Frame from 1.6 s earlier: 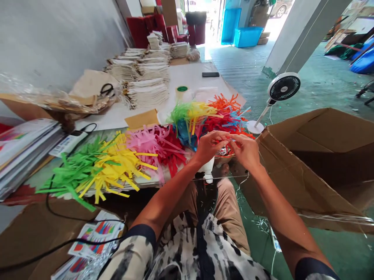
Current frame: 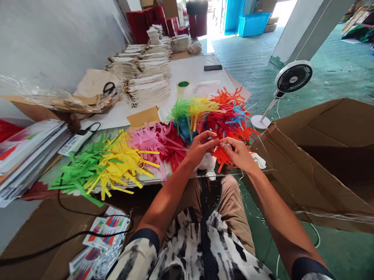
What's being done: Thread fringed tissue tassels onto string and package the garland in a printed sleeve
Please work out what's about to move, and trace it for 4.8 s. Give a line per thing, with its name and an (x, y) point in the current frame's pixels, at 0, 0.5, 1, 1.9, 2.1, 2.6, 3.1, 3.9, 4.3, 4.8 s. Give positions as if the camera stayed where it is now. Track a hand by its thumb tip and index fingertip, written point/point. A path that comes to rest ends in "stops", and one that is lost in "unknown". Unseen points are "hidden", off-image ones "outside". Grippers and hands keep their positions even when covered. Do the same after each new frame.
white string: (225, 144) (230, 142) (234, 158) (229, 150) (230, 151) (229, 151) (227, 145) (233, 143) (233, 144) (225, 147)
orange tissue tassel: (224, 155) (223, 156) (221, 157) (221, 161) (222, 163) (219, 165) (220, 164) (221, 160) (220, 159) (212, 163)
left hand: (221, 141)/(216, 139) (222, 141)/(218, 141) (220, 140)/(216, 140) (222, 146)/(223, 146) (225, 149)/(225, 148) (226, 151)/(224, 151) (224, 146)/(225, 146) (223, 144)/(220, 143) (211, 145)/(208, 148) (211, 146)/(210, 149)
right hand: (219, 144)/(218, 147) (234, 143)/(235, 129) (234, 157)/(235, 149) (230, 153)/(231, 140) (229, 153)/(230, 139) (228, 154)/(228, 140) (225, 150)/(222, 147) (236, 144)/(236, 140) (236, 146)/(236, 143) (225, 149)/(226, 144)

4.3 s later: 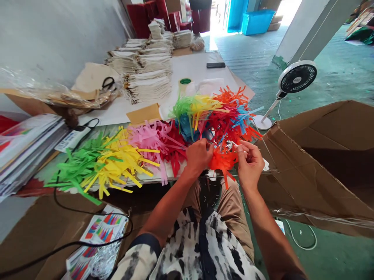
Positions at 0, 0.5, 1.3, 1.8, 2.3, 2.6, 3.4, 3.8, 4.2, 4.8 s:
white string: (236, 145) (228, 147) (221, 148) (220, 148) (220, 151) (222, 151) (221, 147) (238, 140) (228, 137) (224, 142)
orange tissue tassel: (223, 159) (215, 164) (209, 167) (209, 168) (209, 172) (210, 171) (208, 170) (213, 170) (213, 169) (209, 170)
blue tissue tassel: hidden hidden hidden hidden hidden hidden hidden hidden (240, 122) (199, 113)
left hand: (213, 144)/(209, 148) (213, 146)/(212, 149) (216, 148)/(211, 146) (217, 150)/(212, 147) (220, 155)/(220, 152) (221, 149)/(219, 150) (218, 146)/(217, 150) (221, 137)/(220, 140) (222, 130)/(223, 134) (186, 104)/(183, 111)
right hand: (239, 147)/(239, 143) (228, 149)/(229, 144) (223, 152)/(223, 145) (222, 151)/(222, 145) (221, 152)/(221, 150) (221, 154)/(220, 154) (220, 152)/(218, 146) (234, 146)/(231, 148) (228, 139)/(225, 141) (226, 144)/(224, 146)

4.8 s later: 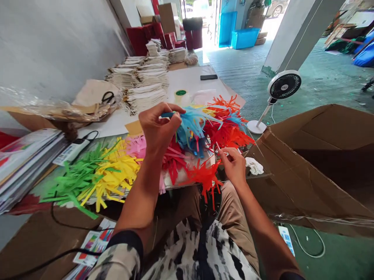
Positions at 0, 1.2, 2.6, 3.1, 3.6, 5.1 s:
white string: (219, 149) (219, 151) (211, 144) (207, 146) (208, 145) (230, 138)
orange tissue tassel: (206, 176) (214, 185) (211, 182) (210, 183) (210, 184) (213, 179)
blue tissue tassel: (192, 123) (201, 166) (199, 165) (195, 161) (195, 164) (204, 160)
left hand: (180, 116)/(178, 122) (220, 156)/(217, 154) (211, 154)/(208, 150) (205, 144)/(202, 145) (207, 144)/(203, 147) (211, 140)/(212, 143)
right hand: (221, 150)/(219, 152) (217, 153)/(217, 151) (209, 145)/(210, 148) (207, 148)/(206, 150) (206, 148)/(207, 154) (229, 139)/(228, 145)

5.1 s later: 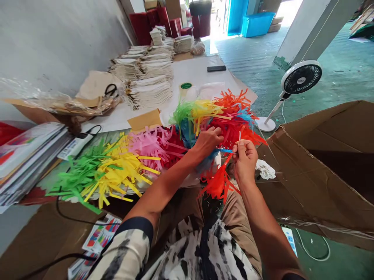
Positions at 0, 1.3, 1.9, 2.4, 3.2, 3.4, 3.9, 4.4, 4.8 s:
white string: (240, 138) (243, 137) (219, 144) (209, 149) (201, 148) (199, 148) (201, 151) stops
orange tissue tassel: (219, 182) (223, 185) (225, 187) (217, 189) (208, 192) (207, 192) (208, 192) (211, 194) (211, 195)
red tissue tassel: (227, 134) (225, 139) (214, 148) (204, 156) (198, 155) (197, 157) (194, 156) (195, 158) (197, 157)
left hand: (218, 139)/(218, 142) (230, 142)/(227, 139) (222, 152)/(221, 150) (210, 157)/(210, 153) (198, 154)/(198, 152) (200, 158)/(197, 156) (193, 147)/(193, 154) (195, 148)/(194, 154) (200, 149)/(198, 150)
right hand: (239, 140)/(237, 146) (243, 141)/(239, 145) (221, 148)/(219, 148) (210, 154)/(208, 152) (203, 151)/(200, 151) (202, 151)/(199, 151) (202, 153)/(202, 155) stops

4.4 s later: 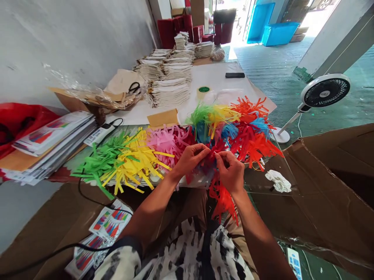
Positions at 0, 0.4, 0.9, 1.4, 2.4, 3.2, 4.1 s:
white string: (216, 154) (218, 154) (231, 144) (243, 139) (313, 178) (292, 168) (294, 213)
orange tissue tassel: (223, 198) (223, 198) (223, 195) (233, 192) (264, 250) (282, 227) outside
blue tissue tassel: hidden hidden (212, 175) (217, 171) (247, 217) (262, 207) (265, 260)
red tissue tassel: (209, 159) (211, 159) (220, 158) (227, 156) (241, 193) (255, 187) (255, 229)
left hand: (212, 150)/(209, 156) (217, 151)/(214, 152) (231, 143)/(230, 142) (236, 144)/(234, 144) (240, 154)/(241, 150) (254, 159)/(254, 158) (258, 149)/(255, 137)
right hand: (216, 155)/(215, 158) (216, 155)/(216, 158) (228, 147)/(226, 150) (241, 144)/(240, 147) (306, 188)/(291, 193) (292, 177)/(279, 182) (294, 223)/(276, 226)

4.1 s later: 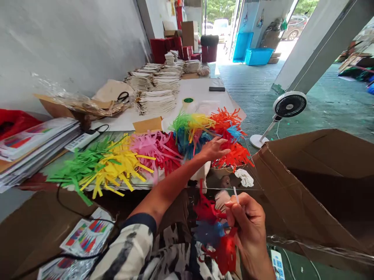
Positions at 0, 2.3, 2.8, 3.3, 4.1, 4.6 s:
white string: (236, 195) hidden (184, 190) (247, 149) (244, 129) (251, 131)
orange tissue tassel: (226, 253) hidden hidden (225, 203) (225, 176) (229, 177)
blue tissue tassel: (210, 233) hidden hidden (211, 192) (215, 167) (218, 168)
red tissue tassel: (207, 210) hidden hidden (205, 177) (215, 151) (219, 152)
pink tissue tassel: hidden hidden hidden hidden (201, 124) (185, 104)

